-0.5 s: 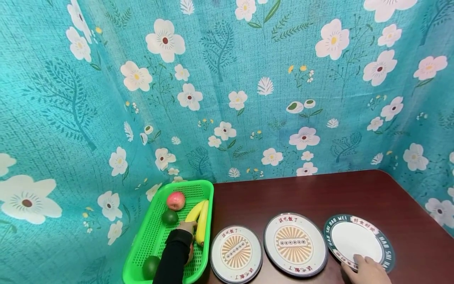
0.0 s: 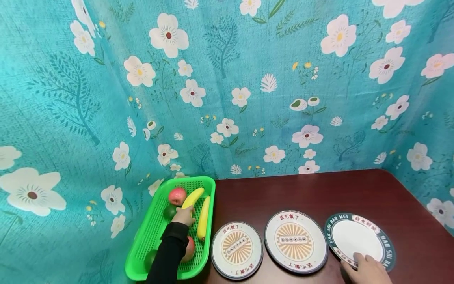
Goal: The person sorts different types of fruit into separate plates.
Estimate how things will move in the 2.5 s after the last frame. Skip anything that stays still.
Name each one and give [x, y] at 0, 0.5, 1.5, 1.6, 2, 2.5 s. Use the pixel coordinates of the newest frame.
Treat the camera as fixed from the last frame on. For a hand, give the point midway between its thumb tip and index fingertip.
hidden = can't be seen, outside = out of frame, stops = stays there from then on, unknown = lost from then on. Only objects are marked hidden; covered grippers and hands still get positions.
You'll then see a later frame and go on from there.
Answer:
yellow banana: [192, 199] [195, 189] [250, 236] [252, 239] [254, 244] [256, 242]
left hand: [193, 219] [198, 210] [246, 258] [247, 261] [249, 266] [253, 262]

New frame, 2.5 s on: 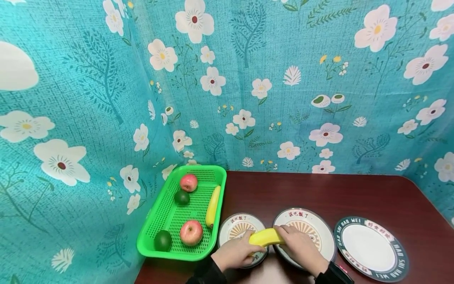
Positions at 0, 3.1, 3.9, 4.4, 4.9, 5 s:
yellow banana: [266, 237] [377, 233] [380, 239] stops
left hand: [261, 255] [217, 234] [217, 234] [198, 218] [195, 229] [197, 230]
right hand: [276, 237] [371, 240] [298, 265] [298, 269] stops

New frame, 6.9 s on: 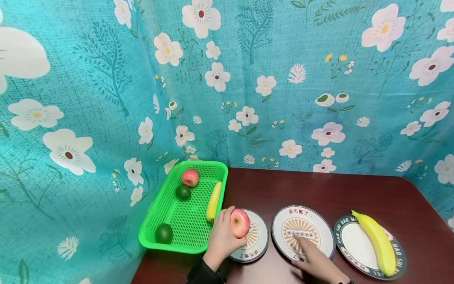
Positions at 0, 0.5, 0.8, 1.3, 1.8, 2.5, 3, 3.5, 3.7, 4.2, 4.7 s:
red apple: [238, 223] [250, 227] [258, 233] [261, 235] [270, 230] [325, 227] [321, 228] stops
left hand: [239, 224] [252, 229] [260, 235] [264, 237] [262, 236] [219, 235] stops
right hand: [292, 251] [266, 228] [259, 233] [260, 235] [272, 231] [327, 227] [323, 228] [319, 228] [322, 226] [312, 225] [284, 254]

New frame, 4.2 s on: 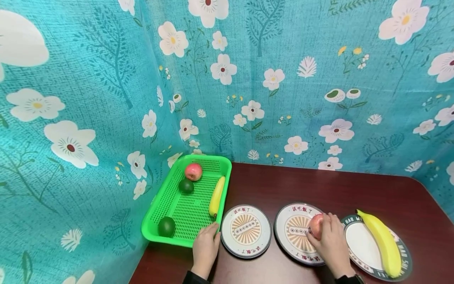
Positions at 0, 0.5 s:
right hand: [317, 224] [287, 252]

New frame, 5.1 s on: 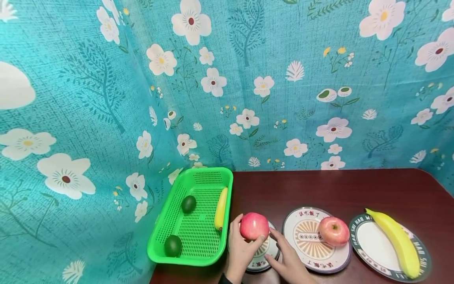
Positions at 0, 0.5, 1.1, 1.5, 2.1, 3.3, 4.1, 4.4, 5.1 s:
red apple: [254, 226] [262, 230] [271, 242] [273, 246] [299, 226] [300, 228] stops
left hand: [255, 226] [262, 231] [267, 236] [269, 241] [262, 245] [227, 241] [226, 241] [226, 241] [221, 227]
right hand: [268, 244] [270, 240] [270, 245] [270, 246] [298, 225] [298, 226] [298, 226] [288, 246] [288, 266]

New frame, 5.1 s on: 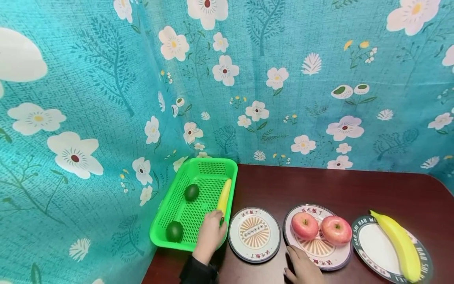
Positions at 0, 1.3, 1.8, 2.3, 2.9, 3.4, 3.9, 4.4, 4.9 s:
dark green lime: [191, 192] [193, 193] [203, 190] [215, 185] [246, 221] [251, 227] [260, 236] [258, 235] [268, 231]
left hand: [224, 219] [192, 195] unknown

